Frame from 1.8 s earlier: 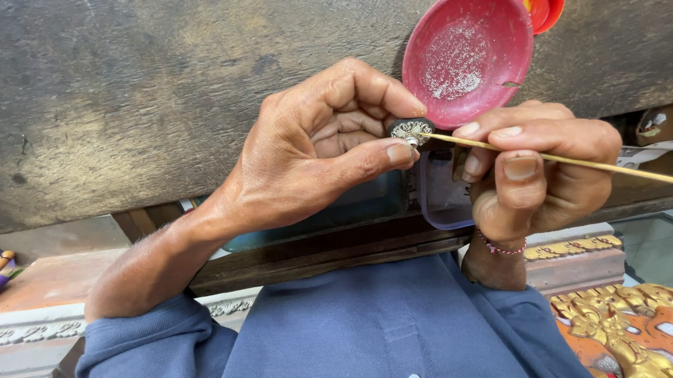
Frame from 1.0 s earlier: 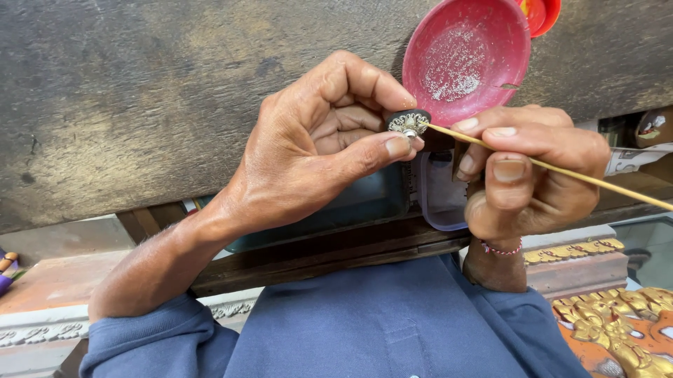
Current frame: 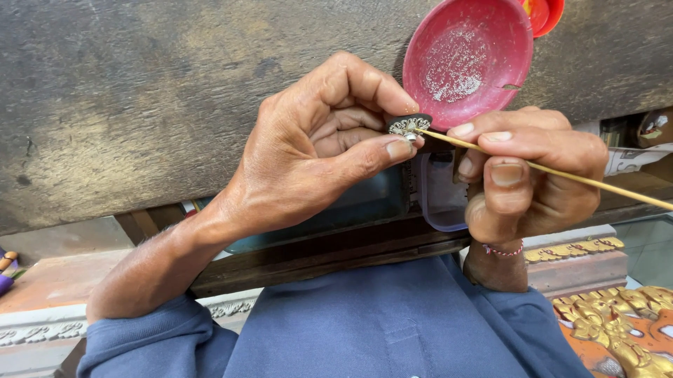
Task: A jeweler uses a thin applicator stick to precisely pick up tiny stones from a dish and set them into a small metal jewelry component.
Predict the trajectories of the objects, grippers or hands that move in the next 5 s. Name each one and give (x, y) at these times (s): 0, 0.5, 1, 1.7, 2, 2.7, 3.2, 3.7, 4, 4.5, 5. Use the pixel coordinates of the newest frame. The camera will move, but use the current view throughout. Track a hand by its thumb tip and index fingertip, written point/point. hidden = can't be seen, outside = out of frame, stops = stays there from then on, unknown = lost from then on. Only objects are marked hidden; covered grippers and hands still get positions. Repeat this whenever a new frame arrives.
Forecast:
silver filigree jewelry piece on a dark base: (409, 126) (411, 128) (402, 124) (417, 118) stops
thin wooden applicator stick: (546, 169) (561, 174) (654, 104) (664, 65) (662, 63) (616, 108) (575, 114) (564, 108) stops
left hand: (408, 151)/(405, 107) (412, 154)/(408, 109) (397, 154)/(394, 108) (409, 144)/(405, 103) (409, 144)/(406, 104) (413, 139)/(416, 96) (416, 140)/(418, 99) (415, 136)/(416, 98) stops
right hand: (509, 153)/(501, 143) (512, 155)/(515, 145) (631, 78)/(615, 70) (623, 28)/(606, 22) (623, 26)/(605, 20) (609, 87)/(585, 93) (548, 91)/(542, 93) (542, 90)/(537, 91) stops

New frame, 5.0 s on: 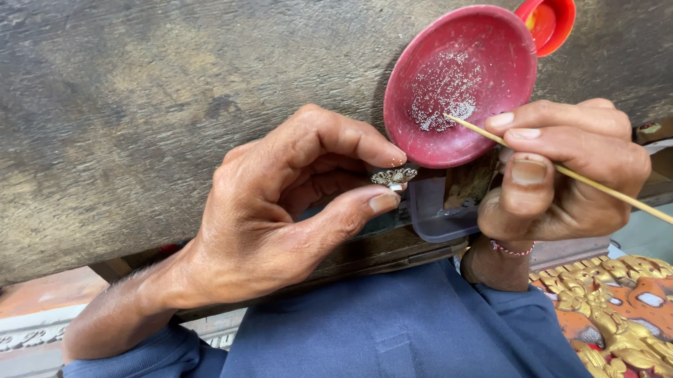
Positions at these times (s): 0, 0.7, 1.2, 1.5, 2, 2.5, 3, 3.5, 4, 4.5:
silver filigree jewelry piece on a dark base: (394, 176) (394, 177) (393, 176) (394, 177) (394, 177) (394, 176) (393, 180) (396, 199) stops
thin wooden applicator stick: (560, 169) (567, 166) (566, 165) (561, 167) (557, 166) (555, 165) (592, 196) (553, 270) (547, 272) (545, 267)
left hand: (389, 202)/(391, 157) (390, 201)/(389, 158) (388, 200)/(391, 157) (388, 201)/(391, 158) (388, 200)/(391, 157) (386, 201)/(388, 156) (389, 204)/(393, 159) (400, 223)/(399, 178) (393, 226)/(391, 183) (393, 226)/(390, 182)
right hand: (535, 150)/(529, 138) (542, 146)/(534, 138) (545, 142)/(534, 135) (539, 148)/(535, 139) (531, 149)/(526, 139) (532, 143)/(519, 138) (569, 181)/(566, 162) (530, 256)/(523, 230) (509, 253)/(501, 230) (505, 246)/(501, 227)

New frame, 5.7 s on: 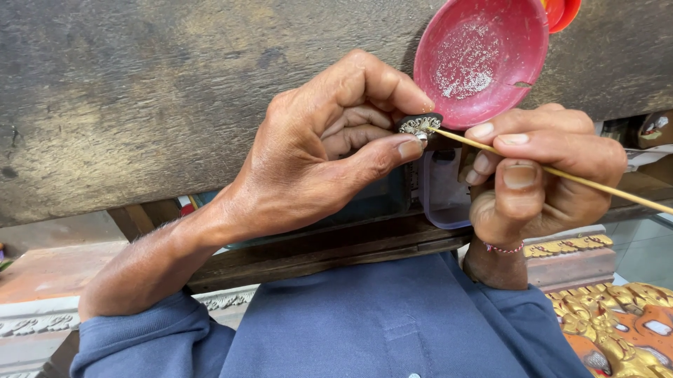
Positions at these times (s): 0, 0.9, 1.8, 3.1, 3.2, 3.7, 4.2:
thin wooden applicator stick: (550, 170) (555, 174) (548, 172) (563, 180) (562, 179) (555, 174) (553, 173)

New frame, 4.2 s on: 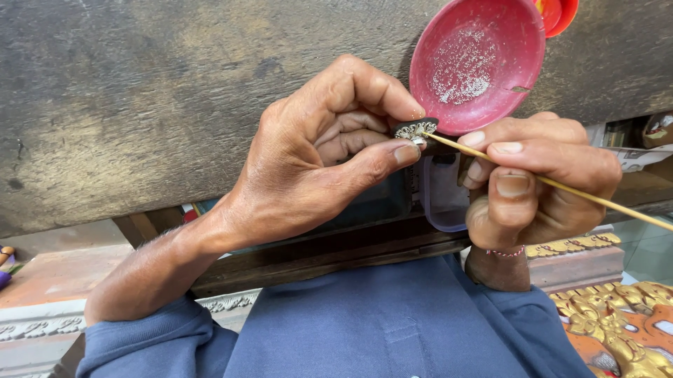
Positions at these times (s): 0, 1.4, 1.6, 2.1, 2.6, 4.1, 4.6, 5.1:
thin wooden applicator stick: (548, 182) (553, 178) (555, 183) (554, 192) (568, 203) (558, 201) (566, 203) (560, 200)
left hand: (415, 154)/(411, 113) (414, 151)/(411, 109) (410, 152)/(407, 104) (406, 151)/(406, 107) (408, 150)/(424, 106) (405, 147)/(429, 111) (407, 151)/(426, 109) (411, 154)/(410, 108)
right hand: (513, 163)/(514, 156) (523, 155)/(525, 153) (523, 163)/(528, 155) (520, 173)/(521, 164) (525, 177)/(525, 169) (516, 182)/(510, 167) (521, 181)/(521, 168) (516, 178)/(513, 162)

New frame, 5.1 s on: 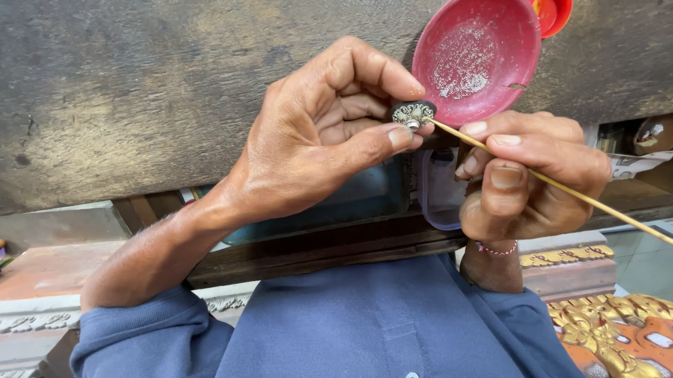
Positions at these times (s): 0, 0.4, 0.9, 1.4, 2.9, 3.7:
thin wooden applicator stick: (551, 182) (547, 181) (536, 176) (536, 174) (537, 169) (537, 167)
right hand: (510, 160)/(508, 147) (507, 156)/(504, 145) (498, 154)/(500, 145) (498, 151)/(498, 144) (501, 151)/(503, 139) (504, 148)/(504, 141)

